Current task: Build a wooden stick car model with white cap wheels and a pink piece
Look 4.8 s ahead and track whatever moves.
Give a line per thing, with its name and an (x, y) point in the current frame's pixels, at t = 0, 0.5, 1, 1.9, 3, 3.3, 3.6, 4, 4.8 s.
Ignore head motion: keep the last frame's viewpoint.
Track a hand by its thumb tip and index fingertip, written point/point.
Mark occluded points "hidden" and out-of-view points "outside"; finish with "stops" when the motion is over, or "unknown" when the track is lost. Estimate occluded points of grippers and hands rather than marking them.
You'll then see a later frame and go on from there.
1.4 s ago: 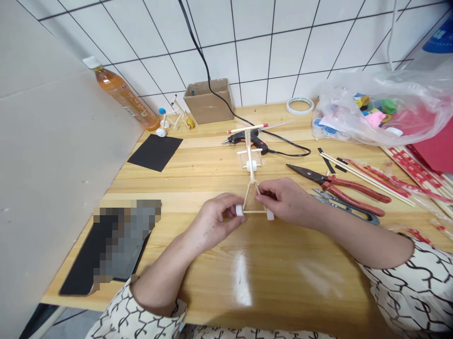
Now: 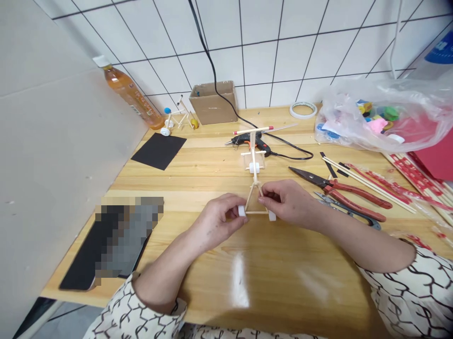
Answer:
right hand: (260, 199)/(271, 207) (259, 199)/(269, 208) (259, 200)/(267, 208) (260, 199)/(272, 206) (261, 199)/(273, 206) (262, 200)/(271, 207) (262, 203)/(269, 208) (270, 217)/(268, 203) (272, 220)/(269, 213)

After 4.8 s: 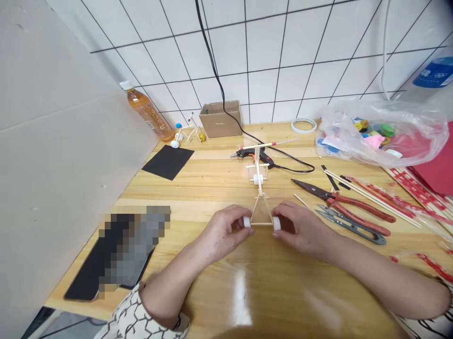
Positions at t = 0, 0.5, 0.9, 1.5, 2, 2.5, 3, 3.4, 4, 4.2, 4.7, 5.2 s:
right hand: (276, 231)/(273, 224) (275, 230)/(273, 224) (276, 230)/(273, 224) (276, 228)/(273, 221) (269, 221)/(274, 225) (268, 220)/(270, 225) (267, 219)/(272, 227) (268, 219)/(272, 227) (269, 218)/(274, 229) (270, 217)/(275, 229) (273, 214)/(272, 221) (293, 196)/(288, 201)

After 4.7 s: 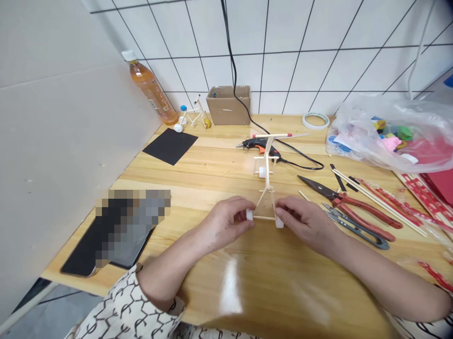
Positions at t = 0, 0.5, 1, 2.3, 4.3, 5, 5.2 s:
black and orange hot glue gun: (260, 144) (260, 144) (260, 144) (277, 126) hidden hidden hidden
right hand: (277, 210)/(276, 216) (300, 193)/(294, 197) (290, 147)/(291, 153) (285, 132)/(286, 138) unknown

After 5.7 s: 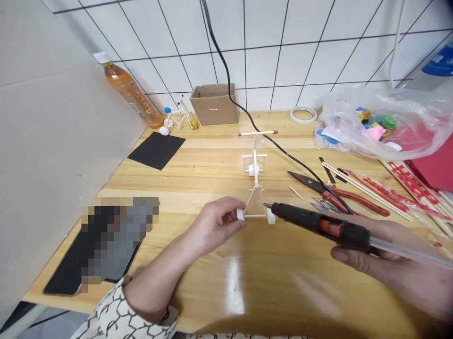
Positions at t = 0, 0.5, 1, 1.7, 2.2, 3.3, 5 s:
black and orange hot glue gun: (322, 226) (294, 246) (292, 248) (286, 243) (284, 242) (283, 240) (298, 238)
right hand: (329, 246)/(313, 216) (304, 263)/(287, 238) (300, 266)/(288, 239) (295, 264)/(282, 239) (295, 261)/(284, 238) (293, 255)/(283, 242) (302, 257)/(291, 236)

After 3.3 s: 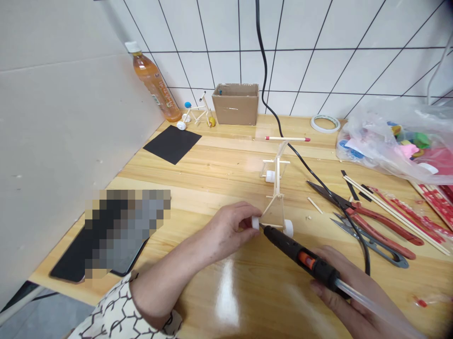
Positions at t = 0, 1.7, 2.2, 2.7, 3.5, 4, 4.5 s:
black and orange hot glue gun: (302, 257) (318, 257) (339, 249) (364, 241) (358, 185) (318, 191) (315, 190)
right hand: (314, 276)/(301, 259) (323, 279)/(309, 253) unknown

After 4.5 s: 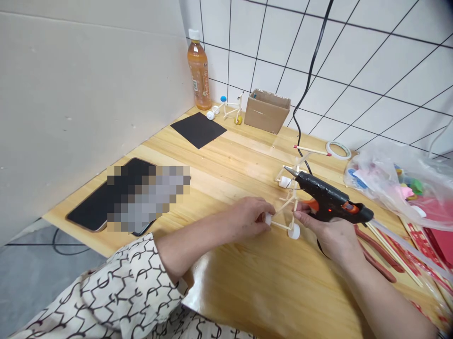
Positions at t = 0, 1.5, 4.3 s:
black and orange hot glue gun: (331, 202) (327, 202) (324, 311)
right hand: (293, 210)/(298, 208) (294, 211)/(296, 210) outside/(318, 296)

